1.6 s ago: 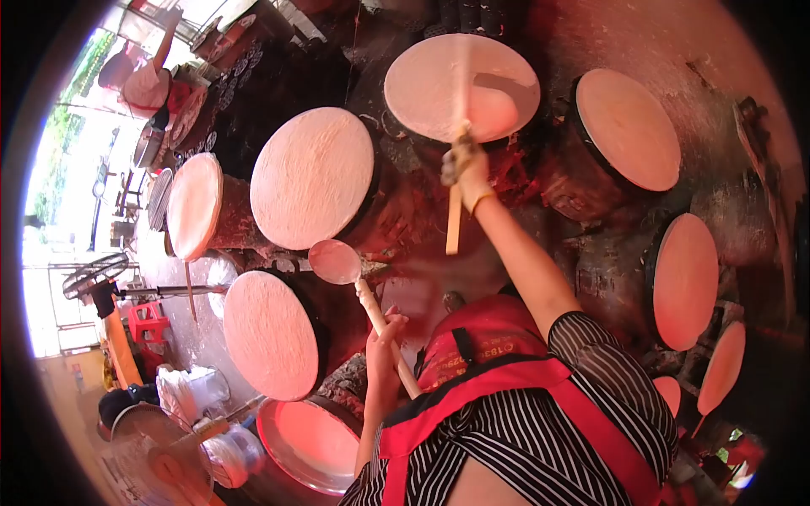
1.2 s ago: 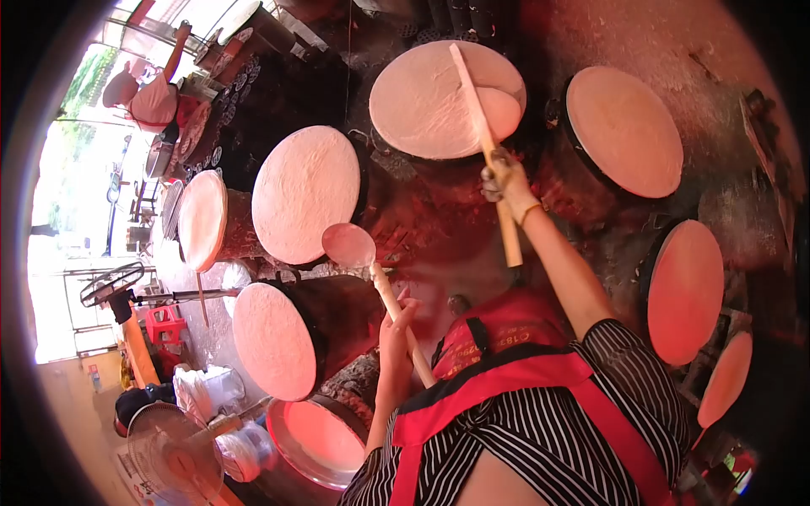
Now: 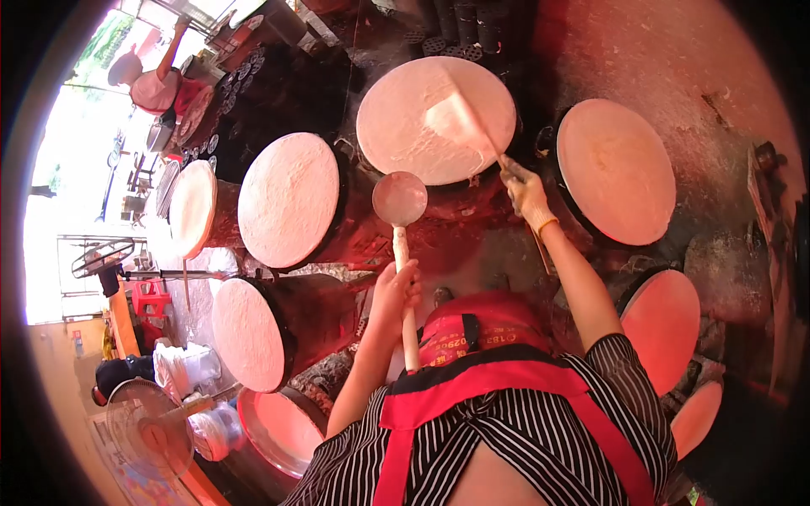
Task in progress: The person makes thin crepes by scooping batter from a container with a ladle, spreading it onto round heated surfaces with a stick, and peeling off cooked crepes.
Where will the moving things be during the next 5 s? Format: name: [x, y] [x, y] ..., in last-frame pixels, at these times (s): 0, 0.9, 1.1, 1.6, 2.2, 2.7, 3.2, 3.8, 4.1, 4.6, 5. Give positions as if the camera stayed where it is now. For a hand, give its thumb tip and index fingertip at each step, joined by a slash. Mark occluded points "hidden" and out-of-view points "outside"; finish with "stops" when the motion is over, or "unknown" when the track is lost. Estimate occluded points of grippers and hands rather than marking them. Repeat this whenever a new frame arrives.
metal ladle with wooden handle: [401, 249] [365, 201] [350, 231] [456, 241] [578, 177] [705, 192] [737, 209] [667, 193] [666, 158] [616, 103] [527, 138]
long flat wooden spreading stick: [497, 157] [475, 207] [496, 204] [546, 135] [771, 241] [703, 495] [662, 473] [669, 305] [648, 249] [650, 230] [631, 185]
thin round cooked crepe: [616, 171] [616, 171] [616, 171] [617, 172] [718, 198] [738, 431] [692, 426] stops
left hand: [414, 257]/[411, 263] [373, 196]/[363, 205] [358, 229]/[350, 234] [455, 250]/[463, 254] [581, 185]/[580, 188] [704, 178]/[711, 195] [740, 212]/[736, 205] [667, 202]/[664, 200] [656, 153]/[660, 152] [614, 115]/[608, 115] [542, 154]/[533, 161]
right hand: [505, 169]/[503, 157] [484, 214]/[478, 204] [500, 219]/[505, 200] [569, 187]/[580, 177] [767, 232]/[766, 231] [713, 484]/[713, 478] [668, 462]/[665, 461] [662, 323]/[653, 320] [622, 269]/[643, 262] [646, 227]/[652, 225] [637, 179]/[640, 176]

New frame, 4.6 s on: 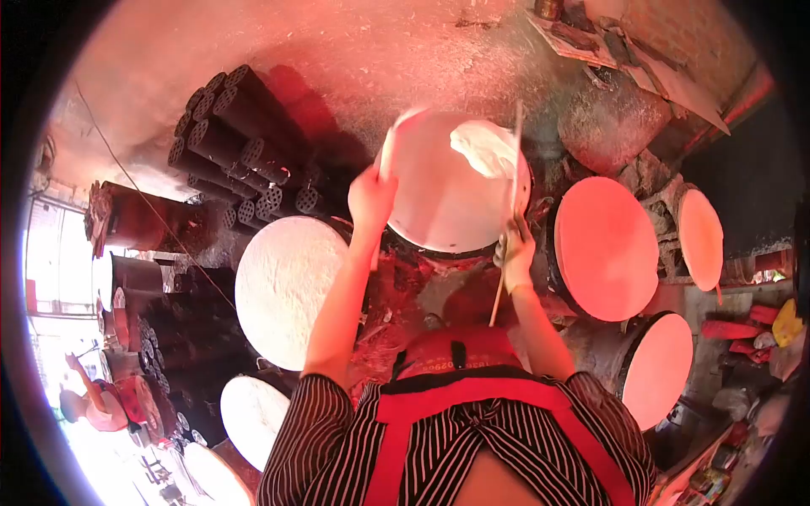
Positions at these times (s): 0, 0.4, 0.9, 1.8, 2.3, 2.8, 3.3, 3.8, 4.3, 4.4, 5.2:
metal ladle with wooden handle: [386, 162] [351, 288] [372, 332] [446, 377] [408, 352] [340, 431] [350, 428] [376, 418] [447, 386] [457, 382] [462, 307]
long flat wooden spreading stick: [513, 213] [464, 198] [487, 193] [493, 174] [514, 252] [379, 233] [439, 284] [472, 279] [527, 243] [534, 218] [535, 252]
left hand: [394, 175]/[390, 179] [372, 287]/[372, 300] [395, 325]/[395, 332] [472, 371]/[459, 362] [432, 362]/[431, 349] [364, 435]/[361, 424] [373, 437]/[372, 425] [401, 425]/[401, 414] [472, 391]/[469, 380] [483, 384]/[481, 375] [475, 303]/[473, 307]
right hand: [507, 217]/[511, 206] [464, 189]/[464, 179] [496, 198]/[487, 189] [513, 182]/[501, 180] [536, 265]/[526, 254] [381, 246]/[386, 229] [436, 295]/[440, 278] [474, 292]/[472, 275] [536, 253]/[529, 240] [535, 228]/[528, 217] [545, 267]/[538, 256]

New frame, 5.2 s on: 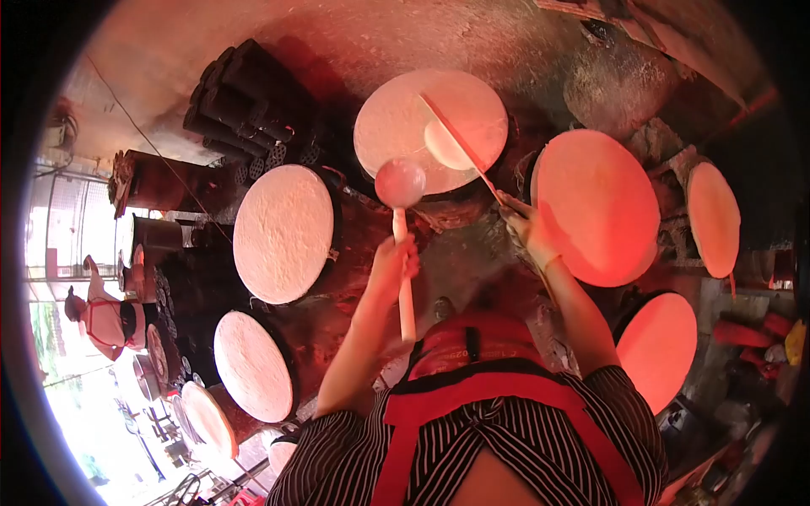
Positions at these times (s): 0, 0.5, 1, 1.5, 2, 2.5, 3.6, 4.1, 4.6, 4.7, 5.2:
metal ladle with wooden handle: [400, 234] [404, 193] [368, 271] [429, 341] [581, 321] [671, 279] [651, 168] [510, 206] [471, 298] [479, 314] [476, 362]
long flat wooden spreading stick: [494, 191] [503, 218] [487, 236] [534, 184] [795, 222] [735, 277] [629, 273] [612, 246] [647, 268] [635, 249] [659, 254]
thin round cooked crepe: [595, 207] [595, 207] [595, 207] [601, 208] [730, 192] [715, 220] stops
left hand: [413, 231]/[413, 235] [411, 183]/[412, 188] [377, 271]/[372, 275] [433, 342]/[440, 341] [575, 318]/[591, 317] [666, 278]/[675, 279] [641, 175]/[643, 171] [528, 212]/[519, 221] [490, 292]/[488, 301] [496, 305]/[493, 314] [494, 348]/[496, 342]
right hand: [503, 206]/[498, 196] [499, 198]/[494, 188] [483, 266]/[487, 252] [547, 210]/[557, 199] [795, 208]/[790, 203] [731, 270]/[728, 269] [618, 275]/[636, 269] [615, 245]/[623, 239] [645, 271]/[646, 259] [639, 257]/[638, 244] [662, 260]/[659, 242]

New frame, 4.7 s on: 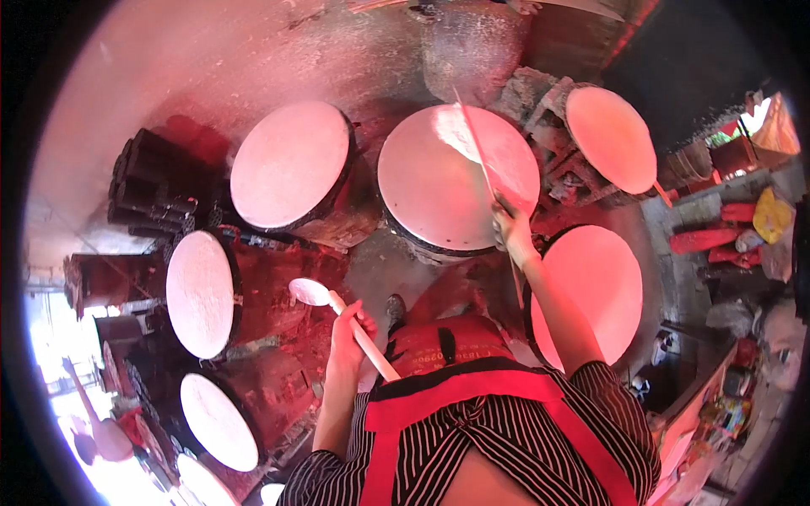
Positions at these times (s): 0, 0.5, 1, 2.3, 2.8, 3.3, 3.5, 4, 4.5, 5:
metal ladle with wooden handle: [342, 311] [357, 357] [375, 380] [260, 380] [292, 368] [342, 367] [368, 367] [368, 355] [380, 341] [387, 260]
long flat wooden spreading stick: [492, 196] [530, 191] [498, 197] [366, 233] [386, 260] [437, 275] [513, 258] [519, 263] [466, 259] [477, 293]
left hand: [356, 298]/[357, 308] [369, 340]/[374, 333] [396, 368]/[390, 355] [279, 391]/[284, 377] [309, 382]/[315, 366] [363, 380]/[368, 364] [388, 377]/[391, 363] [388, 358]/[388, 363] [386, 350]/[390, 351] [401, 263]/[395, 269]
right hand: [497, 203]/[496, 190] [535, 196]/[526, 179] [530, 213]/[520, 207] [359, 237]/[375, 226] [392, 270]/[394, 254] [460, 295]/[453, 275] [518, 275]/[517, 256] [506, 275]/[517, 258] [472, 274]/[475, 257] [478, 328]/[484, 312]

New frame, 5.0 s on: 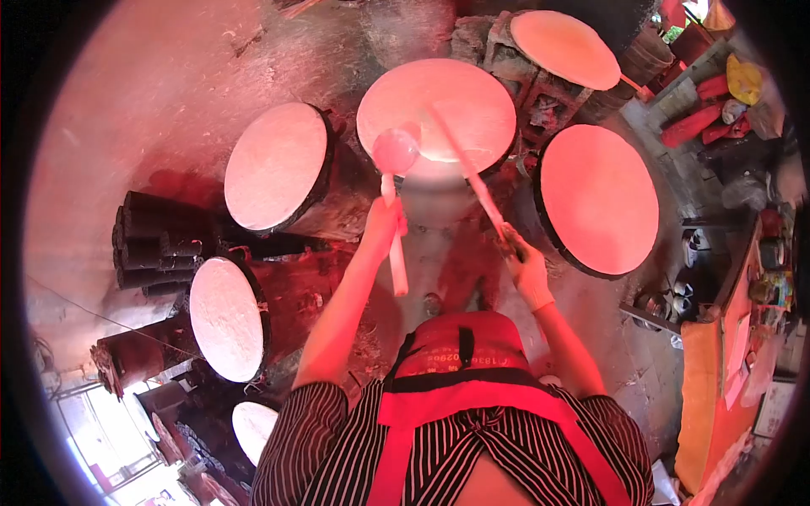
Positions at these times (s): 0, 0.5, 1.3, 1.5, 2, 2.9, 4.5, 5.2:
metal ladle with wooden handle: [390, 196] [381, 187] [503, 303] [544, 309] [569, 329] [558, 318] [522, 269] [577, 490]
long flat wooden spreading stick: [489, 206] [513, 207] [486, 322] [550, 318] [578, 334] [566, 324] [533, 276] [525, 459]
thin round cooked crepe: [599, 199] [599, 199] [599, 199] [599, 199] [581, 200] [606, 202] [569, 48] [569, 48]
left hand: [404, 195]/[400, 203] [388, 174]/[385, 181] [503, 301]/[508, 304] [542, 307]/[549, 303] [568, 327]/[571, 320] [557, 315]/[561, 309] [519, 269]/[526, 261] [574, 490]/[569, 491]
right hand: [502, 239]/[503, 223] [505, 210]/[505, 194] [544, 283]/[537, 272] [646, 164]/[642, 165] [639, 144]/[637, 136] [636, 265]/[636, 248] [580, 130]/[571, 130] [565, 420]/[551, 424]

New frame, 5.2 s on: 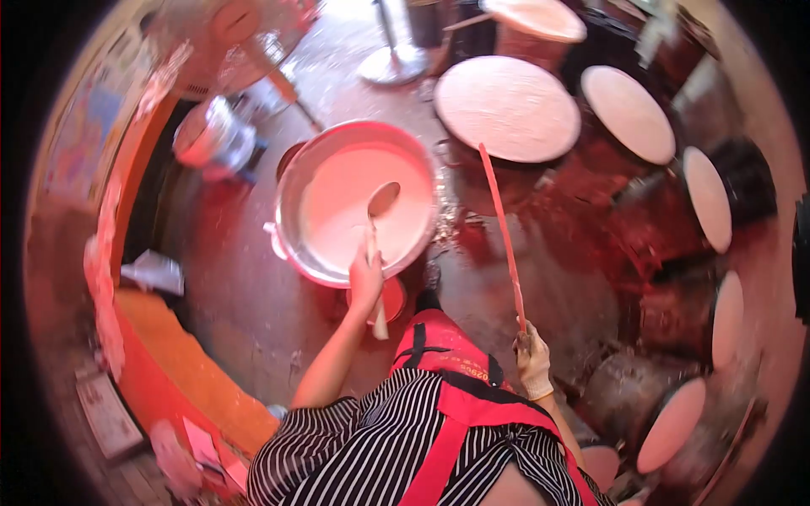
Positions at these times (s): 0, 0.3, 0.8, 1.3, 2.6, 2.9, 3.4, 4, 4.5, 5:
metal ladle with wooden handle: [372, 245] [335, 209] [368, 191] [189, 130] outside outside outside [591, 463] [553, 397] [482, 418]
long flat wooden spreading stick: [509, 250] [404, 206] [411, 220] [378, 171] outside outside outside outside outside outside
left hand: [381, 242]/[381, 236] [336, 209]/[338, 201] [368, 185]/[370, 185] [196, 116]/[207, 138] outside outside outside [578, 469]/[576, 461] [541, 410]/[539, 409] [484, 428]/[475, 429]
right hand: [521, 328]/[523, 311] [429, 236]/[422, 212] [439, 259]/[429, 226] [424, 246]/[413, 206] outside outside outside outside outside outside

